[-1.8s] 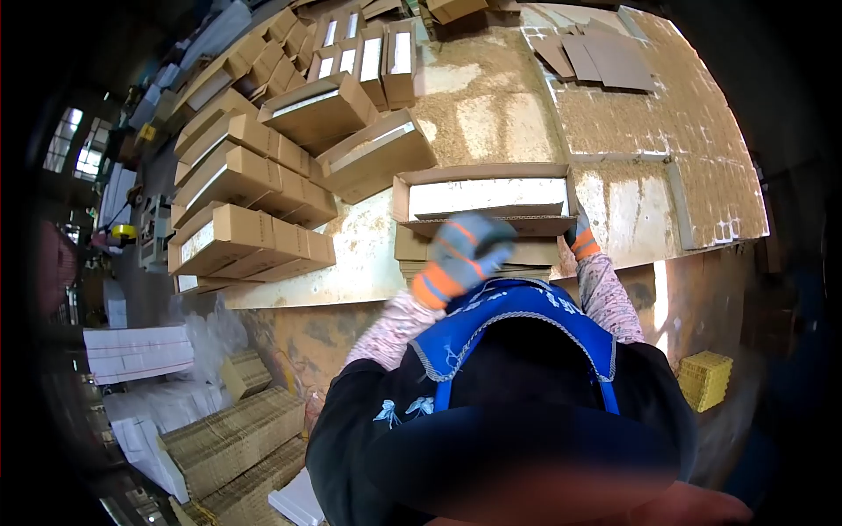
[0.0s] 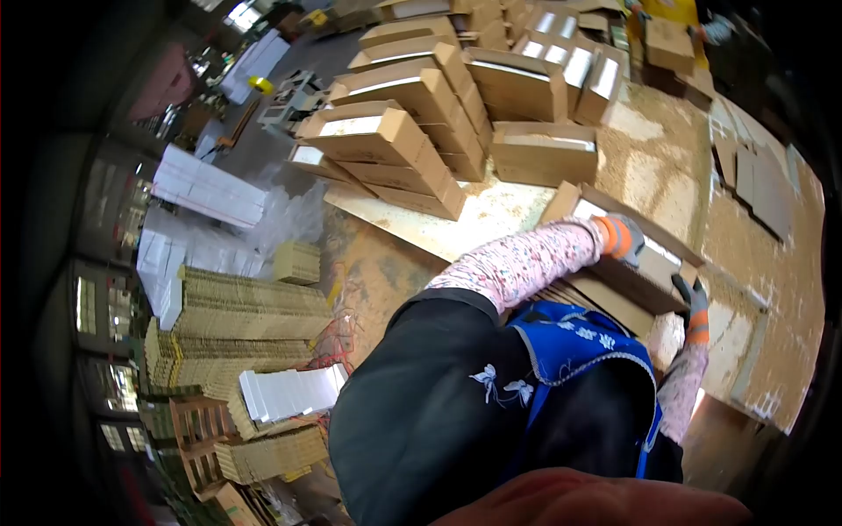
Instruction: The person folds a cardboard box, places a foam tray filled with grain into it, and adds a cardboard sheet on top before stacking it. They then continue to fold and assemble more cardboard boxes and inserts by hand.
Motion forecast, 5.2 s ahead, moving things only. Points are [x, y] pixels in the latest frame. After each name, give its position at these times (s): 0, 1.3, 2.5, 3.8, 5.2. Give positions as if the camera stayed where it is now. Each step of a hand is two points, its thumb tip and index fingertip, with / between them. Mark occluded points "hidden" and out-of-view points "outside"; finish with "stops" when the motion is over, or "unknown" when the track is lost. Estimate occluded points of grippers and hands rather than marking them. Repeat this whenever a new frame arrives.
brown cardboard box with foam tray: [625, 250] [623, 245] [554, 134] [530, 118] [530, 118]
printed brown cardboard box: hidden hidden [585, 230] [587, 241] [653, 269]
left hand: [633, 266]/[629, 252] [578, 224]/[575, 210] [514, 172]/[497, 145] [533, 228]/[530, 222] [626, 231]/[605, 227]
right hand: [678, 278]/[681, 269] [679, 280]/[683, 261] [622, 135]/[607, 136] [641, 225]/[649, 218] [731, 312]/[729, 304]

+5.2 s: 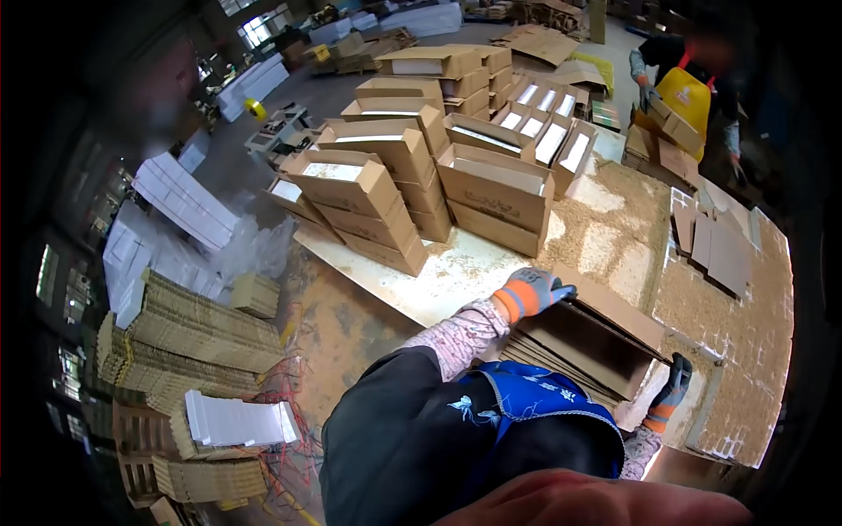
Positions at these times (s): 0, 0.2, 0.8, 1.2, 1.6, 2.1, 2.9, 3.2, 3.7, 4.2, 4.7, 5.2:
printed brown cardboard box: [599, 329] [616, 326] [615, 330] [618, 342] [624, 342] [571, 265] [609, 310] [616, 316] [626, 304] [606, 315] [585, 321] [588, 323]
white foam tray of grain: [730, 410] [730, 410] [730, 410] [730, 410] [730, 410] [723, 409] [685, 421] [694, 374] [672, 313] hidden hidden hidden
plain cardboard sheet: hidden hidden hidden hidden hidden [696, 241] [696, 241] [696, 241] [696, 241] [696, 241] [691, 235] [707, 316]
left hand: [572, 293]/[554, 290] [583, 279]/[560, 283] [595, 361]/[589, 326] [609, 330]/[620, 290] [597, 353]/[635, 320] [577, 283]/[574, 271] [609, 312]/[609, 313] [615, 322]/[616, 314] [611, 310]/[615, 307] [593, 313]/[598, 315] [592, 317]/[586, 308] [582, 328]/[591, 319]
right hand: [677, 364]/[676, 358] [687, 362]/[687, 346] [667, 346]/[704, 311] [666, 365]/[661, 356] [658, 380]/[661, 350] [697, 429]/[713, 426] [684, 438]/[687, 437] [686, 404]/[697, 401] [645, 364]/[646, 355] [662, 335]/[654, 342] [686, 257]/[687, 255] [686, 360]/[700, 350]

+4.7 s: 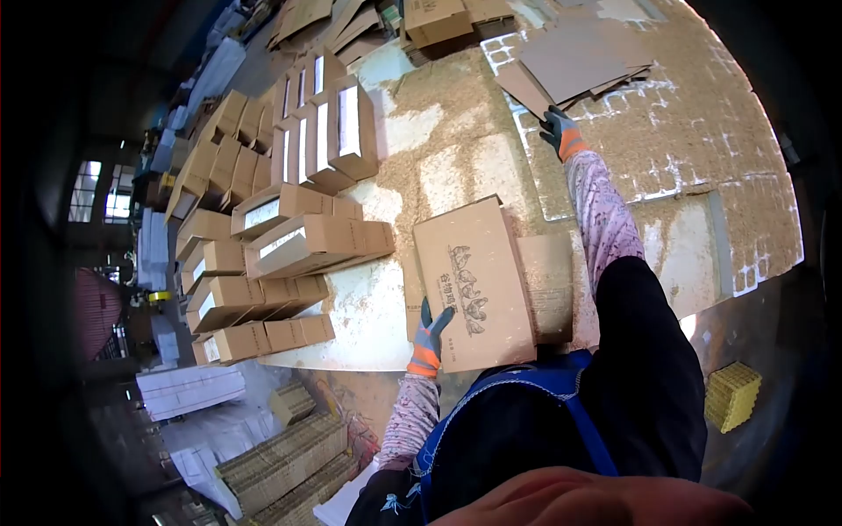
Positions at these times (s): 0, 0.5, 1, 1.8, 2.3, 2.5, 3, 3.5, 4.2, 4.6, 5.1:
printed brown cardboard box: [474, 283] [475, 288] [477, 290] [472, 294] [475, 286] [474, 288] [442, 291] [475, 308] [461, 332] [464, 322] [466, 317]
white foam tray of grain: hidden hidden hidden hidden hidden hidden hidden [452, 351] [435, 401] [443, 377] [445, 370]
plain cardboard sheet: [529, 88] [605, 199] [545, 314] hidden hidden hidden hidden hidden [457, 372] [477, 350] [492, 351]
left hand: [448, 312]/[444, 297] [450, 323]/[453, 308] [448, 315]/[440, 294] [448, 313]/[435, 290] [450, 312]/[452, 293] [441, 320]/[452, 305] [424, 322]/[449, 299] [494, 354]/[498, 340] [439, 336]/[436, 318] [462, 324]/[446, 305] [466, 346]/[456, 327]
right hand: [545, 114]/[548, 106] [616, 257]/[632, 228] [582, 331]/[582, 290] [513, 321]/[508, 305] [524, 291]/[516, 282] [530, 279]/[519, 273] [492, 387]/[523, 331] [535, 350]/[549, 301] [504, 365]/[503, 335] [511, 322]/[503, 278] [556, 322]/[571, 288]

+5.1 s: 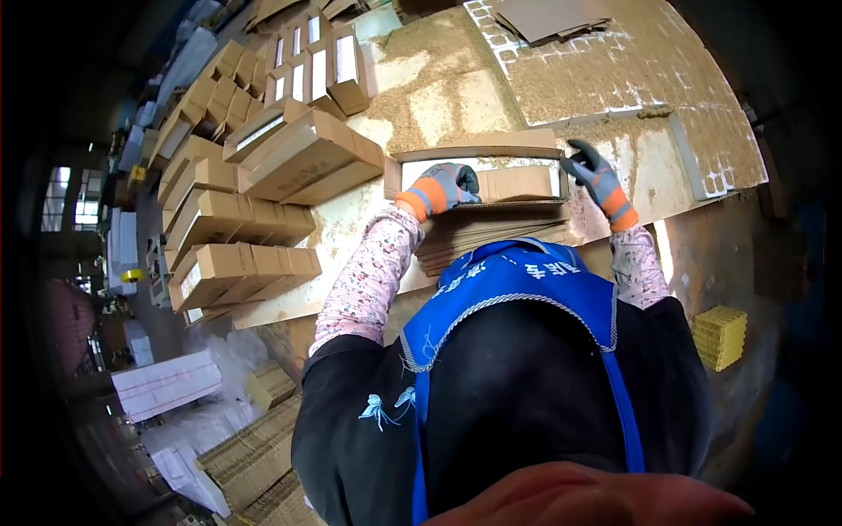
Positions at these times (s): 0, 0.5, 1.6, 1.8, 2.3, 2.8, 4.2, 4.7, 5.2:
printed brown cardboard box: [476, 175] [475, 177] [479, 176] [475, 173] [475, 172] [343, 232] [338, 209] [345, 212] [350, 224]
white foam tray of grain: [480, 164] [469, 164] [494, 159] [476, 160] [470, 158] [332, 218] [329, 202] [332, 208] [336, 221]
plain cardboard sheet: [510, 184] [475, 185] [502, 177] [475, 180] [473, 177] [344, 232] [340, 209] [349, 214] [353, 228]
left hand: [479, 201]/[466, 191] [474, 206]/[459, 185] [476, 191]/[458, 172] [435, 147]/[433, 145] [425, 180]/[419, 165] [314, 256]/[311, 245] [309, 250]/[320, 238] [327, 254]/[336, 243] [330, 266]/[338, 255]
right hand: [561, 157]/[567, 138] [496, 192]/[501, 187] [535, 180]/[547, 165] [535, 179]/[544, 163] [544, 196]/[542, 177] [375, 200]/[383, 177] [380, 204]/[364, 181] [358, 167]/[362, 182] [360, 177]/[361, 188]

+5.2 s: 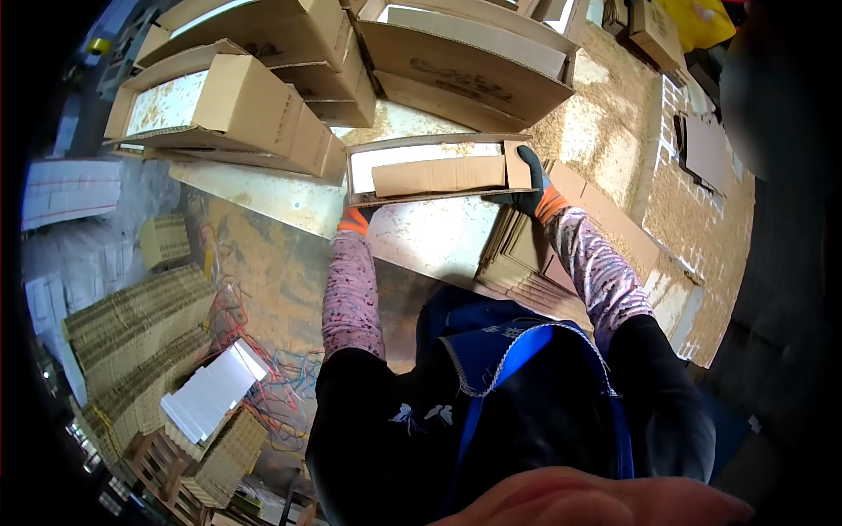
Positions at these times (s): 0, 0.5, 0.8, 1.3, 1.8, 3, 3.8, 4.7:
printed brown cardboard box: [441, 171] [433, 209] [435, 197] [442, 135] [450, 136] stops
printed brown cardboard box: [585, 230] [585, 230] [585, 230] [585, 230] [574, 238] [612, 260] [619, 257] [625, 260]
white foam tray of grain: [428, 154] [420, 189] [421, 175] [433, 115] [446, 117] stops
plain cardboard sheet: [439, 176] [431, 211] [433, 198] [442, 134] stops
left hand: [355, 183]/[369, 175] [351, 206]/[363, 195] [350, 194]/[361, 181] [415, 135]/[372, 143] [433, 163]/[423, 160] [621, 276]/[589, 262] [651, 261]/[652, 239] [651, 295]/[663, 276]
right hand: [521, 149]/[498, 152] [516, 168]/[501, 156] [519, 160]/[499, 159] [516, 139]/[503, 143] [614, 246]/[624, 230] [690, 319]/[716, 290] [683, 328]/[688, 307] [681, 314]/[684, 305]

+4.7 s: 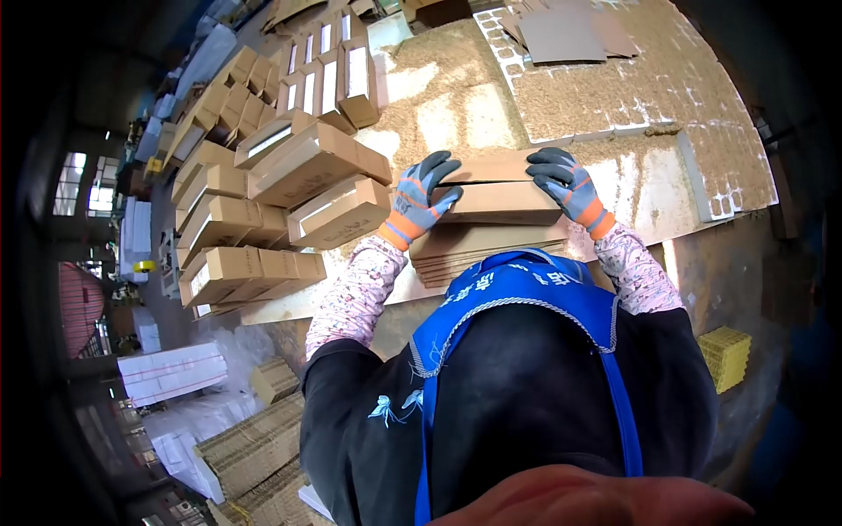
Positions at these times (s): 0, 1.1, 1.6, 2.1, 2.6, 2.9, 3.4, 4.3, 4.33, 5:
printed brown cardboard box: [493, 188] [511, 175] [507, 177] [470, 173] [456, 193] [443, 200] [452, 170] [499, 157] [499, 157] [481, 199]
white foam tray of grain: [581, 100] [581, 104] [581, 94] [612, 165] [549, 166] [517, 181] [528, 167] [555, 123] [554, 123] [493, 152]
left hand: [462, 202]/[462, 180] [495, 207]/[485, 149] [493, 207]/[482, 149] [431, 178]/[426, 144] [418, 191]/[441, 187] [406, 197]/[429, 192] [407, 182]/[421, 174] [459, 164]/[474, 155] [460, 165]/[474, 156] [450, 211]/[460, 203]
right hand: [540, 183]/[534, 174] [603, 126]/[599, 125] [587, 115]/[593, 107] [619, 219]/[641, 193] [594, 231]/[600, 203] [548, 223]/[557, 192] [558, 178]/[554, 151] [595, 178]/[599, 148] [594, 180]/[597, 149] [563, 194]/[551, 187]

